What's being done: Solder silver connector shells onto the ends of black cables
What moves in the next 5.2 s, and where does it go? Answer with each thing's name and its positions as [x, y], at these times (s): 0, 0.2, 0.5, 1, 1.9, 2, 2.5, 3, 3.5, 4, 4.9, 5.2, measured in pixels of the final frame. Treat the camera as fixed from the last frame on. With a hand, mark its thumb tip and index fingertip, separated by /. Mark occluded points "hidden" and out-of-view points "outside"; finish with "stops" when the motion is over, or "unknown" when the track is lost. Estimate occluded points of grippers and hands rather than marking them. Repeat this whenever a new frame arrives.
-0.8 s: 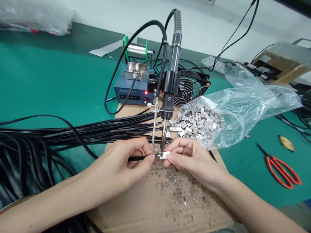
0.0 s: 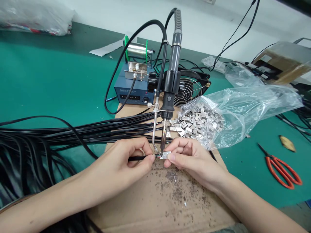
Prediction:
left hand: [156, 157]/[149, 168] [156, 157]/[151, 169] [155, 157]/[150, 168] [154, 156]/[150, 166] [154, 157]/[149, 167] [154, 157]/[149, 167] [155, 156]/[149, 167] [153, 156]/[150, 166] [153, 158]/[150, 169] [154, 157]/[149, 168] [158, 155]/[155, 164] [157, 157]/[154, 168]

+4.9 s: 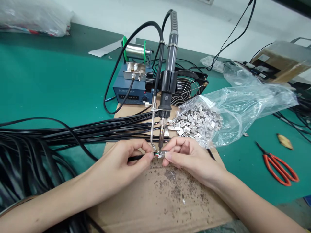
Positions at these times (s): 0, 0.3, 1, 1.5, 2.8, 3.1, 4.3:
flat black cable: [135, 158] [135, 158] [134, 158] [135, 158] [135, 159] [136, 163] [132, 139]
silver connector shell: [163, 154] [164, 154] [163, 154] [163, 155] [162, 157] [162, 160] hidden
left hand: [156, 153]/[153, 163] [156, 155]/[153, 166] [155, 153]/[152, 164] [155, 155]/[151, 165] [154, 156]/[152, 167] [156, 161]/[151, 175] [82, 121]/[83, 127]
right hand: [160, 157]/[165, 153] [162, 156]/[165, 154] [158, 162]/[164, 154] [159, 162]/[164, 156] [159, 161]/[163, 157] [160, 168]/[164, 162] [186, 137]/[182, 144]

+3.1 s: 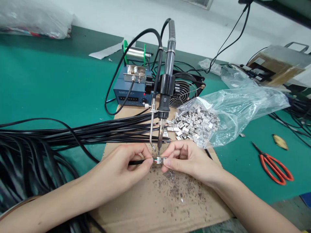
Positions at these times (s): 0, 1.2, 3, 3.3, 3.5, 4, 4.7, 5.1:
flat black cable: [136, 162] [131, 139] hidden hidden hidden hidden hidden hidden
flat black cable: hidden hidden [145, 208] [142, 205] [141, 202] [145, 211] [145, 201] [144, 205]
silver connector shell: hidden hidden [159, 229] [201, 203] [158, 223] [154, 230] [153, 220] [152, 226]
left hand: [155, 161]/[150, 174] [83, 122]/[84, 128] [143, 210]/[136, 214] unknown
right hand: [159, 167]/[163, 162] [184, 138]/[181, 144] [142, 224]/[156, 215] [195, 194]/[193, 208] [154, 216]/[157, 214] [149, 220]/[164, 227] [144, 212]/[150, 200] [149, 206]/[157, 212]

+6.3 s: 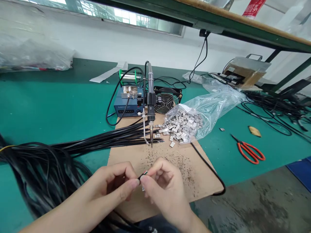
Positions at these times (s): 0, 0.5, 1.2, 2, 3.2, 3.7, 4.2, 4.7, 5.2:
flat black cable: [140, 178] [141, 180] [134, 176] [132, 181] [135, 173] [132, 148] [136, 153] stops
silver connector shell: [144, 188] [143, 191] [147, 183] [152, 175] [147, 178] [161, 153] [155, 146] stops
left hand: [141, 178]/[130, 198] [145, 185]/[124, 203] [145, 172]/[136, 183] [144, 176]/[135, 189] [148, 171]/[137, 184] [142, 148]/[139, 152] [150, 150]/[146, 156] [149, 152]/[149, 155] [149, 151]/[145, 156]
right hand: [135, 179]/[146, 182] [137, 186]/[149, 188] [143, 182]/[146, 179] [151, 162]/[159, 171] [141, 169]/[150, 177] [159, 156]/[159, 154] [151, 150]/[154, 146] [152, 154]/[155, 147] [151, 149]/[155, 146]

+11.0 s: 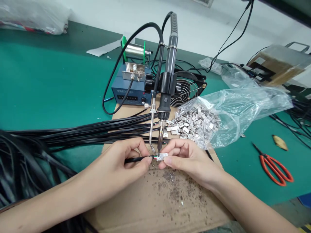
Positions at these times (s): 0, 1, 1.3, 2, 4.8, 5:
silver connector shell: hidden hidden hidden hidden [182, 180] [166, 197]
right hand: [160, 161]/[163, 155] [158, 162]/[162, 158] [160, 163]/[163, 158] [158, 162]/[162, 158] [183, 181]/[178, 184] [162, 201]/[159, 202]

